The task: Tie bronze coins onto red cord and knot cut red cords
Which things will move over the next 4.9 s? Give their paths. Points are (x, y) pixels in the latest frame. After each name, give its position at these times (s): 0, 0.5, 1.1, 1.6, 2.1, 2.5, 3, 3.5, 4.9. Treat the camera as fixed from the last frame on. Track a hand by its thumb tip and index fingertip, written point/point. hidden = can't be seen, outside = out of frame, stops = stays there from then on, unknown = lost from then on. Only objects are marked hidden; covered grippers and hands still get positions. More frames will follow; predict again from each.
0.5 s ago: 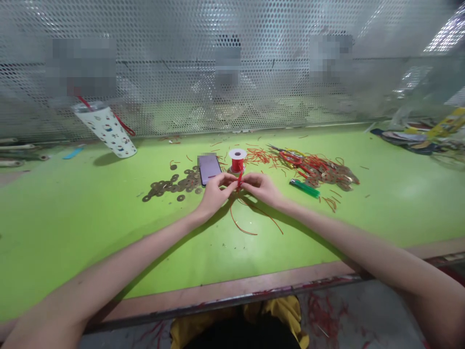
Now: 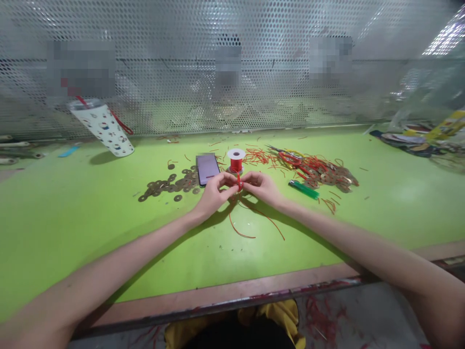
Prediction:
knotted red cord: (239, 183) (241, 196) (241, 197) (240, 195) (242, 192) (243, 191) (241, 193) (246, 192) (239, 195)
left hand: (240, 187)/(237, 184) (244, 201)/(241, 201) (245, 202)/(237, 202) (245, 200)/(240, 202) (243, 197)/(242, 201) (239, 197)/(239, 196) (240, 201)/(238, 203) (204, 175)/(200, 161) (243, 205)/(238, 198)
right hand: (238, 185)/(239, 184) (240, 199)/(242, 198) (246, 199)/(244, 204) (240, 199)/(243, 204) (241, 199)/(243, 201) (242, 198)/(244, 200) (241, 202)/(243, 203) (246, 199)/(249, 201) (245, 193)/(246, 196)

